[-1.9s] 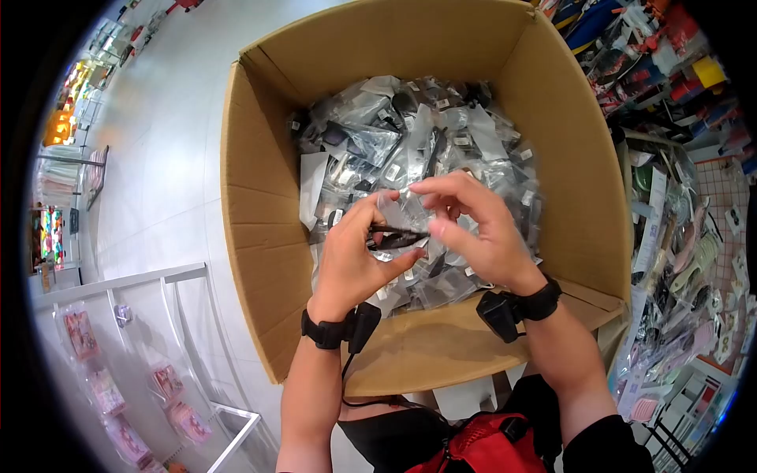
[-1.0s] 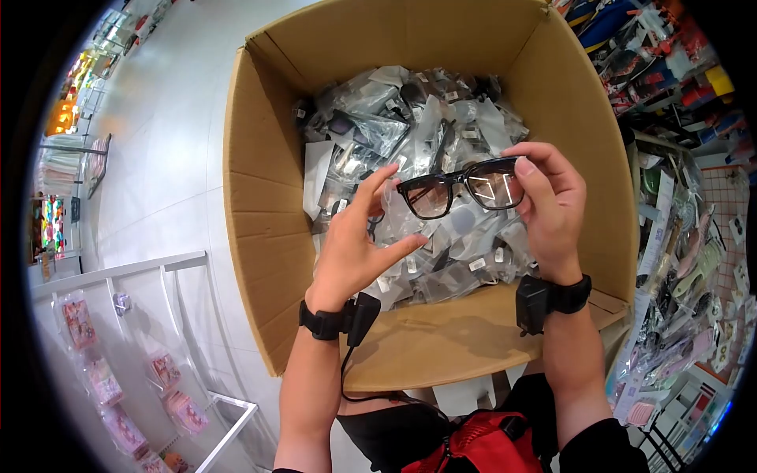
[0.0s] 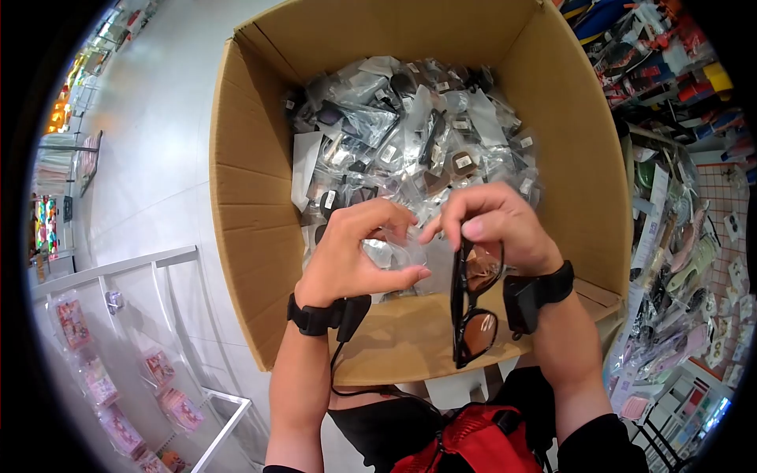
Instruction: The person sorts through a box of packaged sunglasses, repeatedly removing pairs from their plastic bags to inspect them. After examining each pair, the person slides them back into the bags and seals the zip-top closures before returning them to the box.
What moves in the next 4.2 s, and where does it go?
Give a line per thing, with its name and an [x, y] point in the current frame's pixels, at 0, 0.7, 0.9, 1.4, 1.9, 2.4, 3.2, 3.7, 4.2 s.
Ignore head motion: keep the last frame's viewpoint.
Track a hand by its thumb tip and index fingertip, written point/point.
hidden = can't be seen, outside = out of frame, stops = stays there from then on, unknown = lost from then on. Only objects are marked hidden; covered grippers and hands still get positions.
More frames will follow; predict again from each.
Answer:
black sunglasses with brown lenses: [475, 300] [426, 318] [420, 326] [422, 318] [427, 293] [418, 316] [434, 300] [449, 311] [473, 339]
clear zip bag with white label: [405, 251] [396, 303] [381, 313] [401, 266] [408, 266] [378, 304] [389, 311] [390, 280] [419, 291]
left hand: [418, 265]/[389, 235] [409, 268]/[384, 256] [409, 260]/[387, 250] [404, 295]/[422, 228] [421, 280]/[435, 206] [391, 211]/[433, 199] [413, 303]/[438, 189] [416, 294]/[433, 189] [417, 332]/[459, 254]
right hand: [464, 227]/[452, 238] [432, 305]/[423, 298] [426, 316]/[416, 313] [426, 265]/[419, 265] [440, 218]/[428, 224] [428, 266]/[422, 267] [455, 226]/[438, 233] [462, 242]/[448, 245] [475, 294]/[466, 296]

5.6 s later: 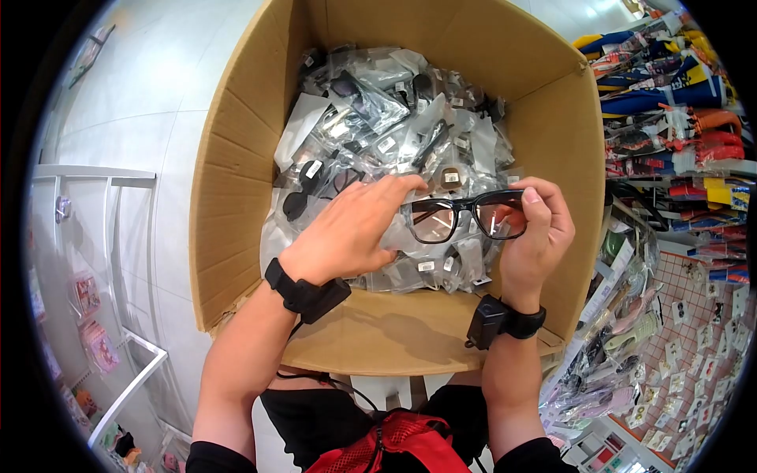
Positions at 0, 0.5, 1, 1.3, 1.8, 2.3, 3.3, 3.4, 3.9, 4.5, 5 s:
black sunglasses with brown lenses: [466, 216] [434, 215] [396, 206] [399, 217] [405, 239] [408, 245] [412, 238] [407, 237] [403, 232] [409, 229] hidden
clear zip bag with white label: [400, 227] [407, 221] [394, 208] [400, 214] [405, 230] [411, 234] [413, 227] [410, 225] [407, 221] stops
left hand: [393, 243]/[421, 180] [422, 246]/[408, 189] [412, 228]/[398, 176] [410, 233]/[398, 177] [407, 182]/[417, 173] [409, 180]/[406, 182] [407, 177]/[412, 178] [402, 175]/[410, 175] [408, 187]/[404, 179] [408, 181]/[408, 181] [415, 203]/[408, 200]
right hand: [530, 185]/[517, 184] [457, 189]/[454, 178] [406, 237]/[415, 184] [401, 243]/[406, 222] [453, 192]/[454, 184] [453, 188]/[450, 191] [444, 196]/[445, 195] [447, 193]/[449, 193] [444, 197]/[449, 199] [443, 204]/[448, 204] [422, 220]/[432, 226]

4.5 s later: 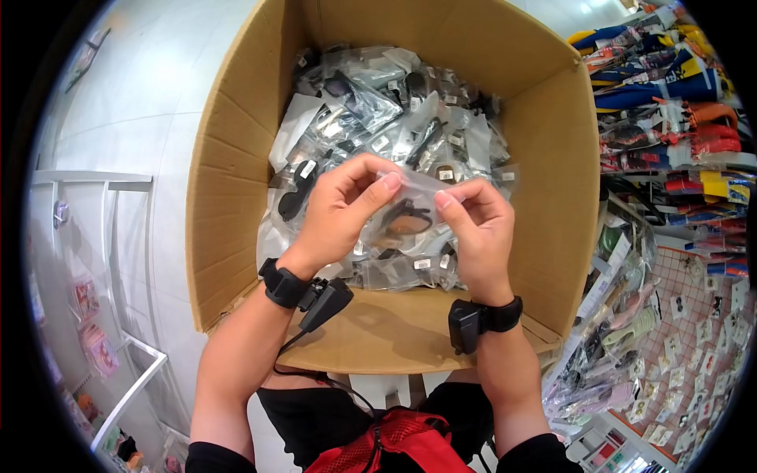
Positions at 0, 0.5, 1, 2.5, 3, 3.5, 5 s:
bagged dark aviator sunglasses: [362, 102] [362, 102] [362, 102] [352, 92] [366, 145] [410, 176] [403, 217]
left hand: [398, 179]/[399, 179] [405, 201]/[399, 198] [396, 193]/[394, 202] [234, 111]/[269, 103] [374, 164]/[365, 104] [397, 180]/[401, 137] [395, 173]/[390, 173]
right hand: [434, 201]/[439, 201] [413, 217]/[424, 223] [415, 237]/[436, 255] [386, 100]/[393, 113] [416, 152]/[436, 164] [431, 177]/[438, 176] [434, 189]/[436, 186]

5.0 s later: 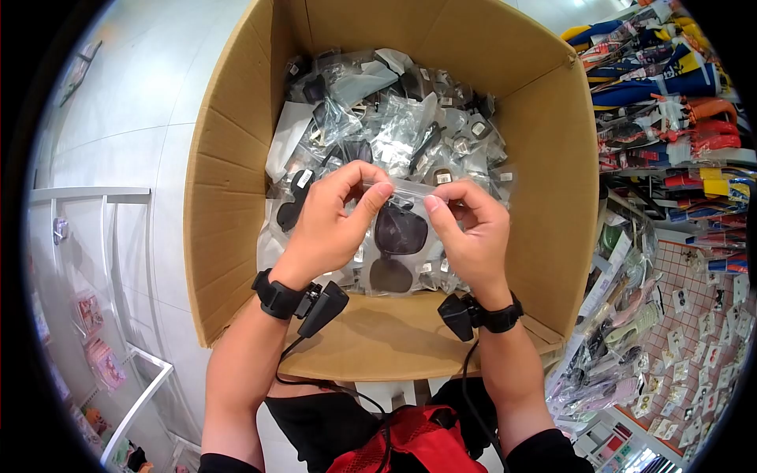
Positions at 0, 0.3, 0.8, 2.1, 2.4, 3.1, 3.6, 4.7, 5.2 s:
bagged dark aviator sunglasses: [397, 240] [402, 228] [393, 245] [396, 233] [403, 232] [403, 232] [401, 230] [388, 265] [400, 280]
left hand: [389, 188]/[385, 187] [396, 190]/[393, 193] [403, 201]/[402, 198] [397, 194]/[396, 193] [404, 209]/[399, 204] [400, 205]/[397, 202] [391, 187]/[394, 186] [398, 203]/[403, 215] [408, 218]/[416, 235]
right hand: [430, 201]/[432, 198] [425, 200]/[427, 197] [431, 198]/[429, 198] [425, 209]/[429, 206] [430, 206]/[434, 203] [429, 204]/[432, 199] [435, 197]/[435, 195] [423, 220]/[423, 236] [421, 232]/[443, 256]

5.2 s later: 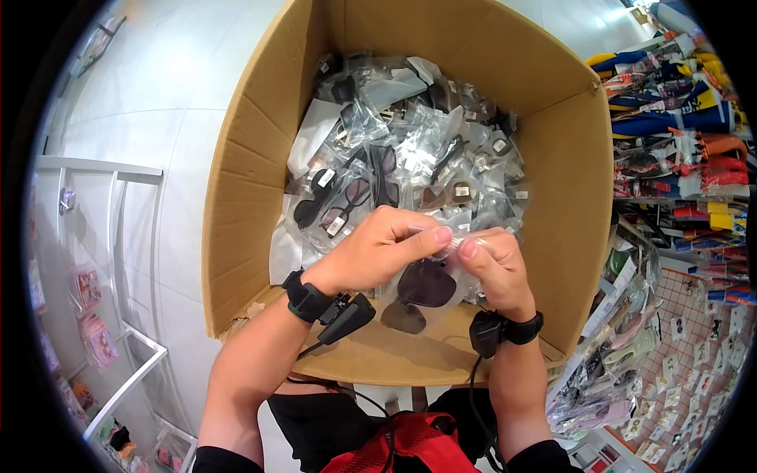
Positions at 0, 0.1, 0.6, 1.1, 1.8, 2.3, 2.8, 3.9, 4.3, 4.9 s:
bagged dark aviator sunglasses: [420, 287] [416, 292] [413, 290] [413, 270] [488, 161] [481, 139] stops
empty clear zip bag: hidden hidden hidden [415, 287] [415, 287] [406, 286] [435, 173] [405, 248] [401, 243] [409, 229]
left hand: [446, 229]/[448, 246] [446, 233]/[442, 247] [441, 222]/[433, 244] [431, 203]/[437, 234] [305, 124]/[325, 115] [287, 122]/[306, 113] [328, 124]/[339, 118] [432, 282]/[453, 209] [423, 280]/[455, 196] [426, 264]/[450, 185]
right hand: [455, 243]/[470, 268] [458, 242]/[468, 268] [467, 233]/[473, 269] [464, 231]/[454, 258] [492, 185]/[484, 189] [438, 278]/[438, 277] [502, 225]/[480, 215] [430, 228]/[423, 250] [421, 243]/[417, 255] [432, 231]/[437, 239]

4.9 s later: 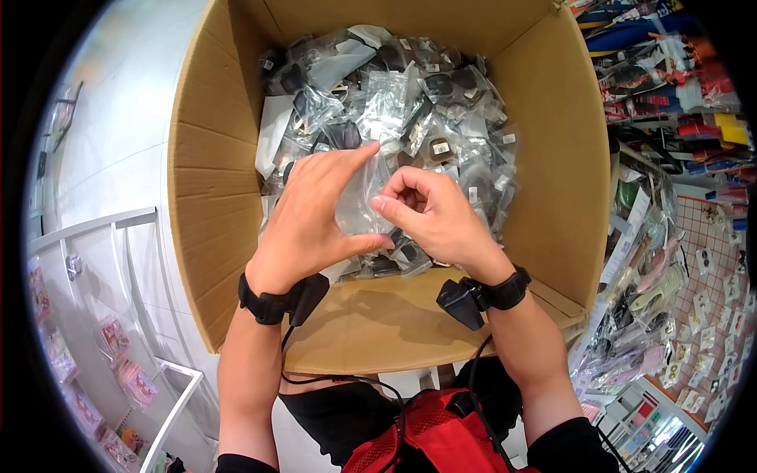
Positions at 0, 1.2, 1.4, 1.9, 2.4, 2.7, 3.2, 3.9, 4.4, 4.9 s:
empty clear zip bag: [364, 203] [374, 208] [376, 214] [386, 208] [376, 204] [355, 181] [233, 159] [297, 162] [337, 195] [320, 177]
thin black-framed sunglasses: hidden hidden hidden hidden hidden hidden [355, 81] [416, 87] [361, 134] [394, 112]
left hand: [382, 239]/[380, 144] [385, 242]/[394, 174] [380, 246]/[379, 195] [383, 260]/[369, 218] [384, 224]/[361, 180] [368, 198]/[344, 139] [251, 114]/[209, 116] [327, 171]/[293, 129] [360, 186]/[355, 149] [344, 189]/[328, 139]
right hand: [379, 201]/[391, 207] [389, 199]/[400, 200] [387, 207]/[403, 215] [399, 200]/[414, 209] [401, 194]/[413, 206] [394, 141]/[391, 163] [352, 81]/[361, 73] [474, 116]/[463, 111] [421, 155]/[412, 146] [462, 138]/[439, 137]

